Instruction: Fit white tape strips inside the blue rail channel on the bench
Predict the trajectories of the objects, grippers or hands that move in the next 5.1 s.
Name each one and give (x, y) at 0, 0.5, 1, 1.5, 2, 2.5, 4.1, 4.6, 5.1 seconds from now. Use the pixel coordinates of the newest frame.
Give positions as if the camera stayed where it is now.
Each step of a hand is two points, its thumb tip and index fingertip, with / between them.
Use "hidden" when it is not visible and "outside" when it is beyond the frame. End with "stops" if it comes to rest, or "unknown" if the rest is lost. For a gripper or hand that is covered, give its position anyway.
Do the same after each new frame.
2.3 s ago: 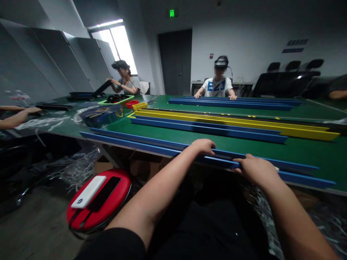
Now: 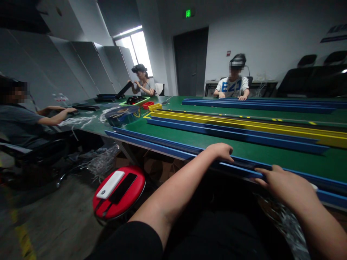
long blue rail channel: (195, 153) (195, 153) (195, 153) (194, 153) (194, 153) (194, 153) (194, 153) (173, 146) (163, 145)
left hand: (234, 162)/(230, 157) (233, 162)/(229, 158) (234, 162)/(230, 158) (234, 162)/(231, 157) (234, 162)/(231, 157) (233, 162)/(232, 157) (232, 161)/(232, 161) (207, 155)/(207, 154) (198, 153)/(199, 150)

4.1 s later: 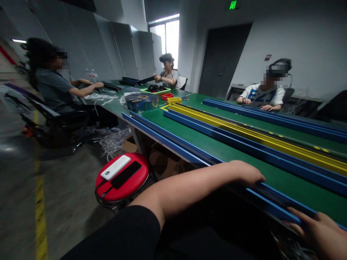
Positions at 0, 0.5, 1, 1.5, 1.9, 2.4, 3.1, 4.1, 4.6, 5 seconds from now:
long blue rail channel: (209, 162) (187, 148) (178, 145) (177, 143) (177, 144) (177, 144) (175, 142) (183, 146) stops
left hand: (258, 188)/(258, 188) (226, 170)/(226, 169) (215, 164)/(217, 161) (215, 163)/(216, 160) (215, 164)/(216, 160) (215, 164)/(216, 159) (225, 171)/(228, 167) (248, 183)/(250, 177) (248, 183)/(249, 178) (247, 182)/(247, 178)

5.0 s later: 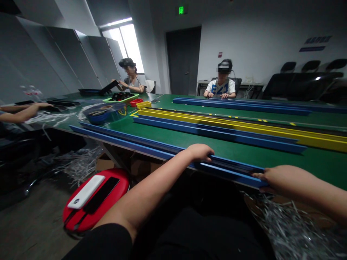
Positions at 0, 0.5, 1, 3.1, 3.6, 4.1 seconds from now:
long blue rail channel: (153, 147) (139, 142) (128, 141) stops
left hand: (211, 161)/(211, 158) (196, 158)/(197, 155) (188, 156)/(188, 153) (207, 161)/(207, 157) stops

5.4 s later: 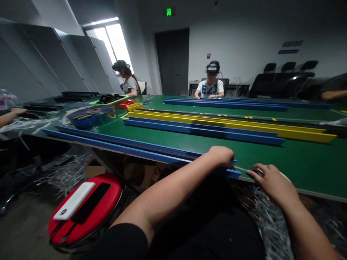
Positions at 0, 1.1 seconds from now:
right hand: (249, 172)/(253, 170) (236, 165)/(236, 166)

